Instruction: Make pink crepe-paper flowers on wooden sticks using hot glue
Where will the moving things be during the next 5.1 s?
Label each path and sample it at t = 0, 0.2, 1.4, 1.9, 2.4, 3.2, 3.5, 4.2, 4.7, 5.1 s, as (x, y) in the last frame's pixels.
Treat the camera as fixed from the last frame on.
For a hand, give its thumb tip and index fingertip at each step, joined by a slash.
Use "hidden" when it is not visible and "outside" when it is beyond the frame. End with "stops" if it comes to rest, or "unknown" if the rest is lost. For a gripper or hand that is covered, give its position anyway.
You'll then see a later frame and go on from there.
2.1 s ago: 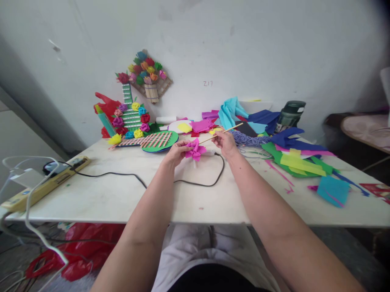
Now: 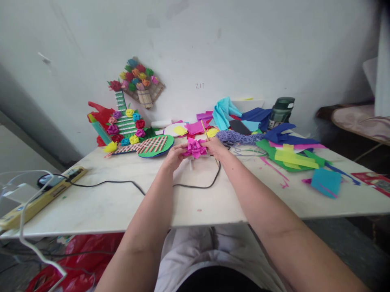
pink crepe-paper flower: (196, 148) (196, 148) (196, 149) (196, 149) (193, 145) (193, 145) (192, 147) (194, 150) (194, 153) (194, 157)
thin wooden stick: hidden (206, 134) (205, 134) (205, 134) (208, 129) (202, 133) (198, 133) (197, 135) (196, 138) (196, 141)
left hand: (187, 151)/(190, 146) (187, 151)/(190, 146) (189, 149)/(190, 146) (188, 152)/(190, 146) (189, 150)/(188, 142) (187, 147)/(185, 141) (183, 147)/(181, 142) (187, 142)/(187, 140) (189, 149)/(190, 140) (192, 148)/(191, 148)

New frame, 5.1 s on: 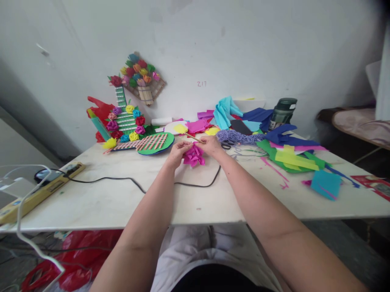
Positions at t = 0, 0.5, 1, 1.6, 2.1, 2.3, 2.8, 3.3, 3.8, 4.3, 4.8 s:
thin wooden stick: (196, 140) (194, 140) (196, 137) (196, 138) (198, 135) (211, 124) (208, 133) (205, 135) (196, 134) (193, 140) (205, 137)
right hand: (196, 143)/(199, 147) (195, 144)/(197, 147) (198, 145)/(195, 144) (197, 146)/(193, 144) (199, 140)/(198, 142) (207, 129)/(204, 135) (205, 130)/(208, 130) (206, 140)/(198, 132) (202, 138)/(196, 135) (198, 142)/(200, 147) (202, 132)/(204, 135)

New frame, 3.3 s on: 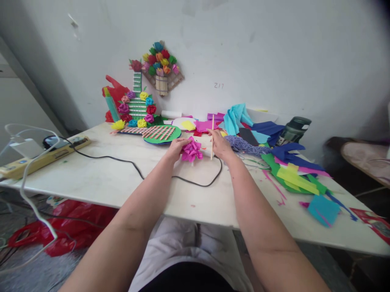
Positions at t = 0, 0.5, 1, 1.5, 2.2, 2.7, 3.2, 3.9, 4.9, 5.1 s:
pink crepe-paper flower: (192, 150) (191, 152) (192, 155) (195, 154) (193, 164) (194, 156) (196, 157) stops
thin wooden stick: (213, 136) (205, 134) (201, 139) (212, 137) (213, 143) (202, 132) (202, 131) (218, 124) (203, 144) (203, 144)
left hand: (193, 141)/(189, 144) (194, 143)/(190, 146) (196, 145)/(193, 148) (197, 145)/(197, 146) (202, 158)/(201, 158) (198, 147)/(196, 150) (200, 147)/(199, 151) (199, 144)/(197, 148) stops
right hand: (212, 141)/(206, 132) (210, 139)/(204, 134) (205, 142)/(205, 147) (210, 132)/(212, 135) (240, 128)/(238, 130) (254, 131)/(251, 132) (212, 131)/(208, 134) (218, 126)/(213, 130) (203, 143)/(201, 145) (203, 144)/(198, 141)

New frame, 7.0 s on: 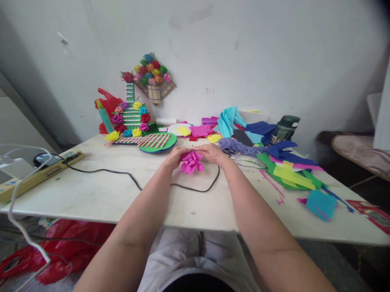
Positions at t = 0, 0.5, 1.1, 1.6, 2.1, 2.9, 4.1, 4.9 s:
left hand: (191, 151)/(191, 154) (193, 152)/(191, 156) (194, 154)/(193, 156) (196, 151)/(194, 156) (197, 152)/(193, 157) (196, 153)/(193, 157) (196, 153)/(192, 157) (194, 150)/(187, 142)
right hand: (197, 152)/(191, 149) (196, 151)/(195, 155) (196, 152)/(194, 152) (197, 153)/(196, 154) (198, 152)/(198, 155) (198, 153)/(196, 155) (198, 153)/(195, 154) (200, 148)/(196, 149)

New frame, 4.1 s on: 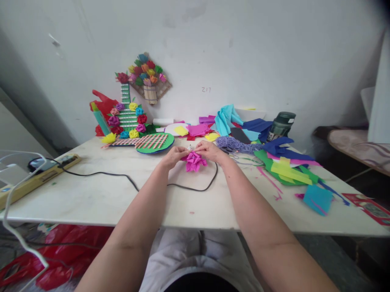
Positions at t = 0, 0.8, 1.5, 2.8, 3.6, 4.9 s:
pink crepe-paper flower: (194, 161) (192, 155) stops
left hand: (193, 153)/(189, 156) (191, 150)/(184, 142) (195, 150)/(188, 147) (195, 152)/(190, 149) stops

